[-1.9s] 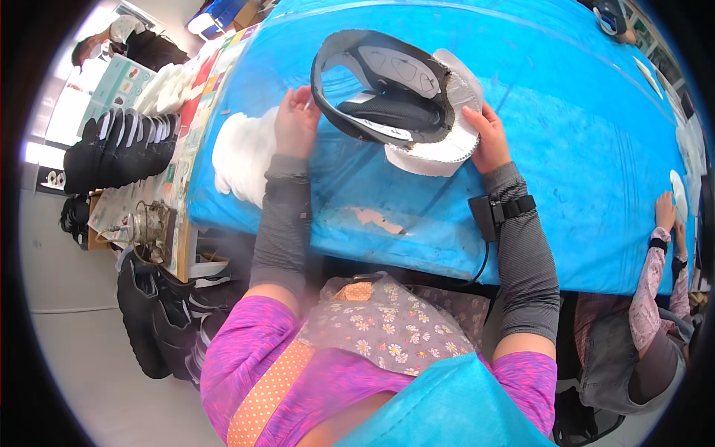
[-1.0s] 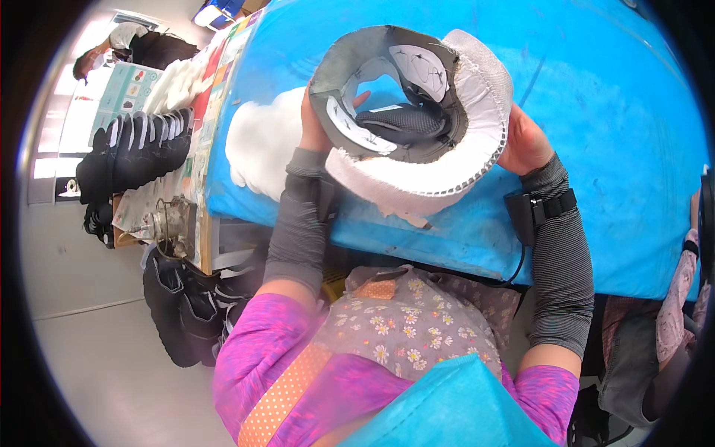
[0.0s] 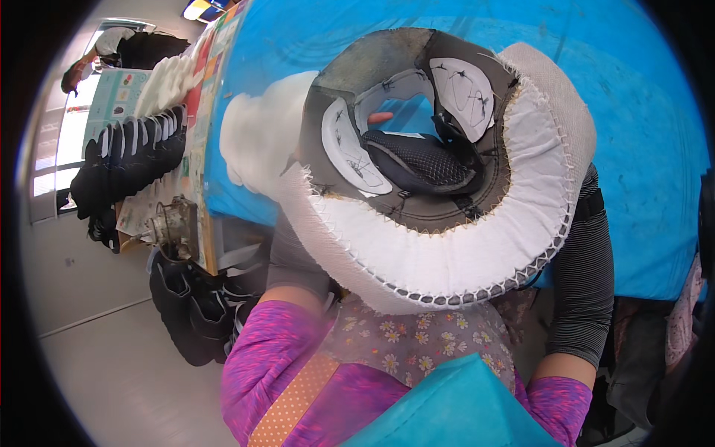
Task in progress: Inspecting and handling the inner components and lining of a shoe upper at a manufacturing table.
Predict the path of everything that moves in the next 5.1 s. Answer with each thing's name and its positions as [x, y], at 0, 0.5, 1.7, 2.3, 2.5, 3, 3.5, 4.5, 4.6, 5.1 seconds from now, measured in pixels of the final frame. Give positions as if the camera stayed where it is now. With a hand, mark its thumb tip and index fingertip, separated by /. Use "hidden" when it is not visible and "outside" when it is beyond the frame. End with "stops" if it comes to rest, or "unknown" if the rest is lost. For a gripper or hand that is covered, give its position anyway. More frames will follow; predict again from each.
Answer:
black shoe upper with white toe lining: [436, 173] [437, 150] [502, 170] [553, 198] [553, 178] [550, 178] [542, 180] [544, 189] [543, 188] [550, 184]
left hand: [266, 91]/[304, 61] [302, 67]/[350, 57] [394, 53]/[438, 75] [578, 110]/[555, 132] [575, 99]/[558, 118] [591, 112]/[574, 109] [572, 98]/[560, 100] [561, 103]/[552, 96] [556, 94]/[547, 95] [575, 108]/[558, 108]
right hand: [536, 148]/[498, 103] [520, 105]/[488, 82] [549, 129]/[513, 82] [663, 254]/[673, 225] [635, 248]/[634, 225] [629, 283]/[622, 252] [638, 314]/[632, 284] [567, 283]/[568, 276] stops

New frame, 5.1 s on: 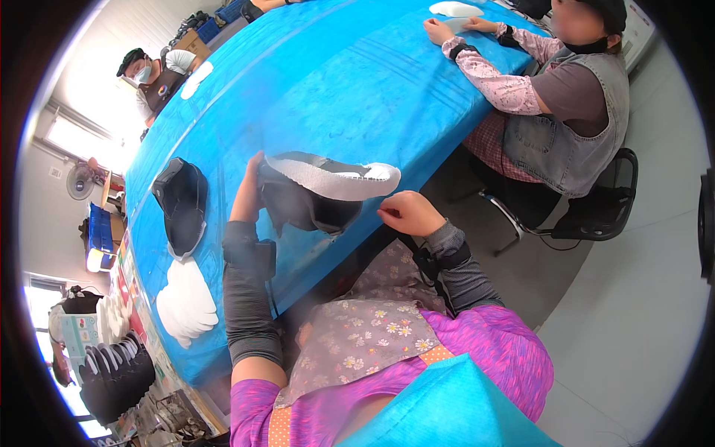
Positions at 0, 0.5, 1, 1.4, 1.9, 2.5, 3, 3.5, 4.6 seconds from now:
black shoe upper with white toe lining: [324, 190] [327, 193] [332, 194] [334, 193] [333, 194] [306, 186] [320, 176] [402, 30] [402, 30]
black shoe upper with white toe lining: [181, 207] [181, 207] [181, 207] [181, 207] [181, 207] [181, 207] [181, 207] [181, 207] [177, 162]
left hand: [258, 155]/[274, 159] [259, 170]/[265, 163] [267, 185]/[257, 174] [247, 179]/[256, 173] [250, 180]/[262, 178] [246, 187]/[247, 180] [239, 177]/[266, 174] [271, 166]/[287, 168] [152, 165]/[159, 159]
right hand: [382, 215]/[386, 214] [393, 187]/[393, 186] [331, 150]/[310, 148] [320, 155]/[304, 162] [348, 118]/[335, 121] [340, 125]/[331, 130] [344, 125]/[334, 128] [357, 120]/[346, 127] [362, 117]/[351, 121]

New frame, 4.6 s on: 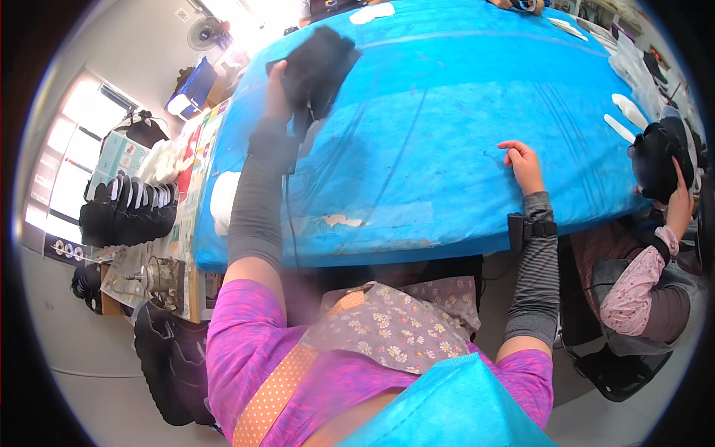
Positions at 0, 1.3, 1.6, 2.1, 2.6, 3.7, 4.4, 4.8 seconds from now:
black shoe upper with white toe lining: [316, 76] [470, 169] [470, 173] [499, 191] [506, 191] [511, 193] [504, 195] [502, 193]
left hand: [288, 63]/[298, 61] [392, 144]/[420, 148] [419, 152]/[445, 160] [430, 153]/[460, 164] [433, 155]/[465, 163] [432, 150]/[478, 152] [433, 160]/[469, 167] [432, 162]/[460, 172]
right hand: [511, 151]/[499, 148] [536, 164]/[535, 144] [533, 213]/[573, 187] [564, 182]/[567, 153] [562, 181]/[563, 170] [566, 154]/[548, 140] [521, 170]/[516, 168] [522, 166]/[516, 164]

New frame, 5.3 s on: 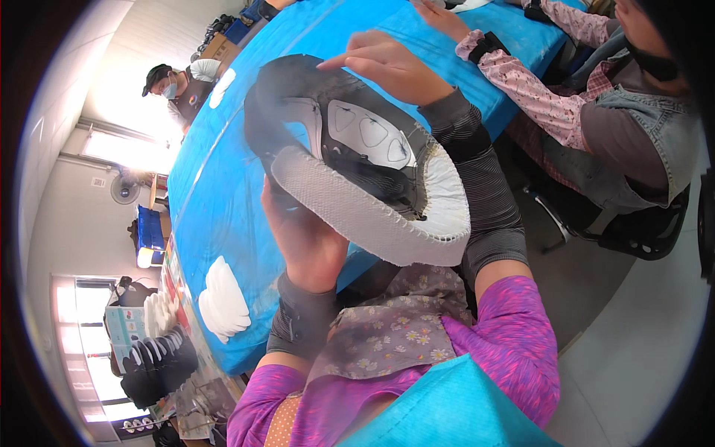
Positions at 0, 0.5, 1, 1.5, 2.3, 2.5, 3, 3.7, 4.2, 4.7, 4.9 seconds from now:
black shoe upper with white toe lining: [357, 160] [326, 188] [327, 193] [334, 190] [363, 129] [361, 132] [326, 191] [333, 219] stops
left hand: [268, 184]/[294, 164] [260, 211]/[288, 186] [261, 215]/[286, 190] [274, 210]/[299, 187] [310, 155]/[338, 145] [309, 162]/[336, 149] [285, 211]/[314, 196] [281, 220]/[305, 206] [287, 224]/[305, 211] [285, 222]/[308, 206] [283, 222]/[306, 203]
right hand: [350, 64]/[326, 69] [390, 80]/[382, 86] [396, 70]/[398, 69] [401, 59]/[402, 57] [384, 123]/[387, 121] [384, 118]/[383, 115] [392, 113]/[392, 115] [331, 143]/[304, 136] [316, 154]/[307, 141] [324, 151]/[310, 139] [322, 151]/[308, 140]

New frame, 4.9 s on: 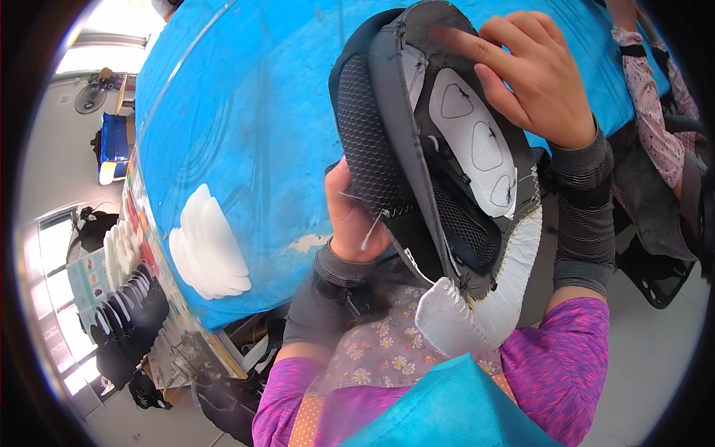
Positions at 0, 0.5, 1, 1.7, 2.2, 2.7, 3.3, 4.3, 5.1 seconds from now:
black shoe upper with white toe lining: [436, 173] [435, 174] [444, 173] [448, 150] [470, 147] [462, 165] [432, 147] [349, 278] [317, 332]
left hand: [344, 157]/[391, 134] [342, 160]/[390, 140] [344, 159]/[387, 141] [321, 136]/[363, 124] [336, 124]/[369, 104] [325, 118]/[363, 105] [325, 117]/[364, 111] [229, 235]/[195, 238] [214, 241]/[194, 242]
right hand: [482, 70]/[453, 38] [492, 64]/[440, 25] [510, 72]/[463, 28] [594, 205]/[662, 222] [597, 366]/[644, 375] [528, 156]/[532, 129] [527, 144]/[520, 126] [425, 173]/[414, 144] [468, 175]/[447, 139]

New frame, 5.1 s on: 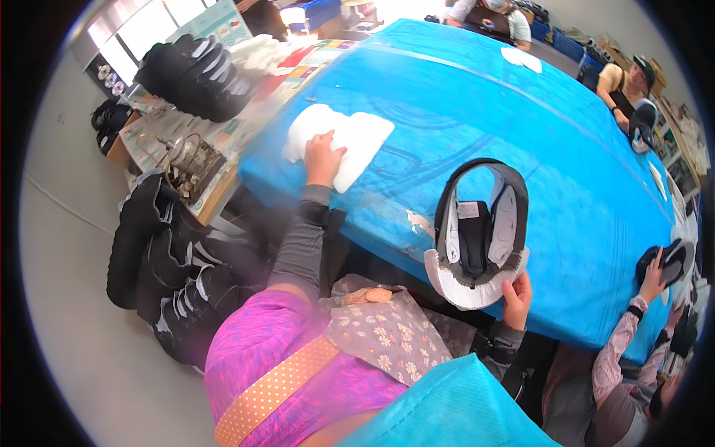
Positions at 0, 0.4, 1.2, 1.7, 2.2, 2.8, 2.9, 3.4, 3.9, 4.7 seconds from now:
black shoe upper with white toe lining: [478, 232] [522, 242] [522, 242] [522, 242] [522, 242] [522, 242] [522, 242] [485, 245] [476, 246] [477, 252]
white heel stiffener strip: [357, 151] [355, 134] [444, 262] [450, 222] [446, 240] [466, 245] [469, 249] [490, 224] [483, 216] [480, 207]
left hand: [343, 149]/[333, 132] [331, 140]/[330, 137] [430, 286]/[435, 175] [470, 238]/[445, 146] [464, 288]/[474, 238] [476, 287]/[491, 226] [488, 236]/[497, 192] [485, 172]/[492, 175] [457, 177]/[469, 171] [465, 172]/[470, 178]
right hand: [504, 282]/[510, 260] [520, 279]/[532, 268] [474, 279]/[474, 258] [445, 291]/[453, 276] [455, 284]/[482, 258] [460, 294]/[497, 247] [469, 289]/[507, 245] [475, 254]/[504, 245] [470, 250]/[501, 241] [462, 238]/[498, 232]

